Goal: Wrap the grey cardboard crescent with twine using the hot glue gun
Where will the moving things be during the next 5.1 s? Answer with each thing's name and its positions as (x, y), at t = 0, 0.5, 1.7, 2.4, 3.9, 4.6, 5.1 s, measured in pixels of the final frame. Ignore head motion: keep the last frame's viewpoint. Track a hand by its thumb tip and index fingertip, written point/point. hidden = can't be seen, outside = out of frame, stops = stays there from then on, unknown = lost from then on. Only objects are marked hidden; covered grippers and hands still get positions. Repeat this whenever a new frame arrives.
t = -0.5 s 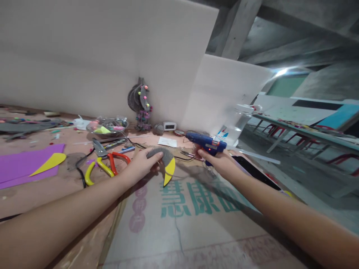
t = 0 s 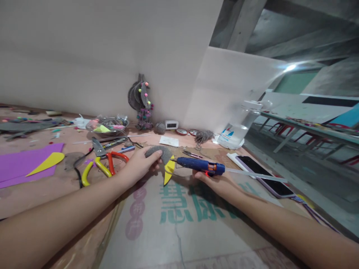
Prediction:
blue hot glue gun: (202, 157) (194, 173) hidden (193, 173) (195, 172) (197, 170) (198, 168)

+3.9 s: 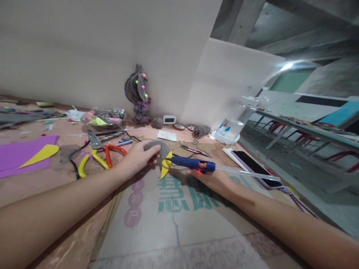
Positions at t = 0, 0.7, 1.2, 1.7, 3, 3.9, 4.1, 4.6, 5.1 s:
blue hot glue gun: (193, 164) (194, 163) (195, 161) (196, 160) (209, 135) (180, 128) stops
grey twine strand: (181, 169) (181, 169) (181, 169) (181, 169) (181, 169) hidden hidden (176, 165) (178, 160)
right hand: (187, 169)/(190, 168) (188, 168)/(191, 168) (190, 166)/(193, 166) (189, 164)/(191, 162) (206, 137)/(200, 146) (184, 132)/(186, 129) (189, 132)/(190, 130) (177, 166)/(176, 171) (180, 159)/(181, 162)

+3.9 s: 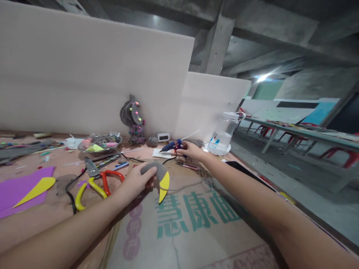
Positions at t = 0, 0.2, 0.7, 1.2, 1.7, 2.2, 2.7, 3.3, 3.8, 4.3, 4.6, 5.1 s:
grey and yellow cardboard crescent: (162, 172) (162, 171) (161, 170) (162, 174) (165, 179) (166, 181) (166, 182) (166, 182) (167, 180) (166, 173) stops
grey twine strand: hidden hidden (170, 185) (173, 179) (173, 180) (173, 179) (173, 180) (173, 180) (175, 178) (177, 176) (179, 172) (179, 171)
left hand: (159, 167)/(157, 171) (158, 166)/(157, 171) (157, 167)/(156, 171) (158, 170)/(155, 176) (160, 173)/(160, 175) (162, 176)/(162, 178) (162, 177)/(161, 179) (161, 179)/(161, 180) (162, 176)/(160, 180) (158, 164)/(156, 177) (161, 168)/(158, 174) (158, 166)/(158, 179)
right hand: (177, 150)/(179, 145) (181, 150)/(183, 147) (172, 186)/(172, 190) (175, 177)/(176, 180) (175, 178)/(175, 181) (175, 178)/(175, 181) (175, 178)/(175, 180) (175, 178)/(174, 181) (178, 172)/(173, 171) (173, 179)/(174, 185) (174, 177)/(175, 184) (175, 175)/(175, 182)

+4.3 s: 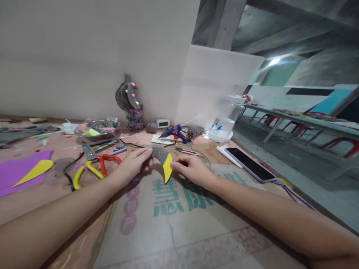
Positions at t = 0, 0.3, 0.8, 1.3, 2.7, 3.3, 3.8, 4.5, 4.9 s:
grey and yellow cardboard crescent: (164, 157) (163, 156) (165, 156) (164, 154) (165, 149) (163, 160) stops
grey twine strand: (175, 161) (177, 156) (178, 155) (177, 154) (179, 151) (173, 161) (177, 164) stops
left hand: (155, 148)/(153, 161) (158, 152)/(155, 159) (156, 150)/(155, 163) (156, 150)/(156, 159) (154, 149)/(156, 154) (157, 152)/(155, 161) (158, 156)/(158, 158) stops
right hand: (171, 163)/(172, 169) (172, 161)/(173, 169) (173, 159)/(173, 166) (173, 159)/(174, 167) (174, 157)/(177, 166) (173, 161)/(171, 160) (184, 145)/(182, 142) (174, 137)/(178, 132) (178, 135)/(179, 130)

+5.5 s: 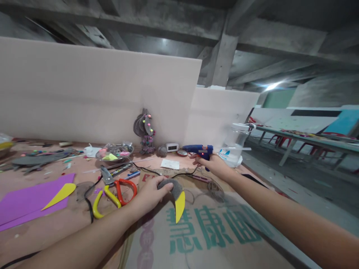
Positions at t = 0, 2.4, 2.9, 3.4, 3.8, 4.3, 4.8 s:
grey and yellow cardboard crescent: (177, 191) hidden (170, 184) (171, 184) stops
blue hot glue gun: (199, 150) (201, 185) (200, 185) (200, 186) (199, 185) (209, 167) (200, 152)
right hand: (196, 159)/(193, 158) (197, 191)/(199, 198) (197, 191)/(196, 191) (196, 191)/(198, 196) (197, 190)/(194, 184) (208, 170)/(203, 182) (198, 157)/(197, 158)

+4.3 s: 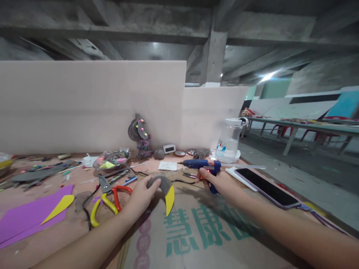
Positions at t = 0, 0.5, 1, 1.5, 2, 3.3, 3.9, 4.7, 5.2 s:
grey and yellow cardboard crescent: (167, 185) (168, 187) (168, 187) (167, 187) (167, 189) (169, 187) (169, 187) (171, 192) (171, 191)
blue hot glue gun: (202, 165) (192, 151) (175, 157) stops
grey twine strand: hidden (186, 189) (183, 189) (180, 188) (177, 188) (181, 185) (178, 187) stops
left hand: (161, 179)/(161, 184) (162, 180)/(162, 185) (162, 181)/(162, 187) (162, 182)/(162, 186) (162, 182)/(162, 186) (164, 181)/(165, 184) (164, 181)/(162, 188) (166, 185)/(166, 188) (166, 185)/(165, 189)
right hand: (200, 168)/(198, 180) (190, 156)/(190, 157) (175, 161)/(177, 160) (182, 164)/(183, 159) (176, 188)/(174, 180) (185, 175)/(184, 178) (178, 188)/(178, 197) (176, 192)/(178, 197) (178, 191)/(179, 197)

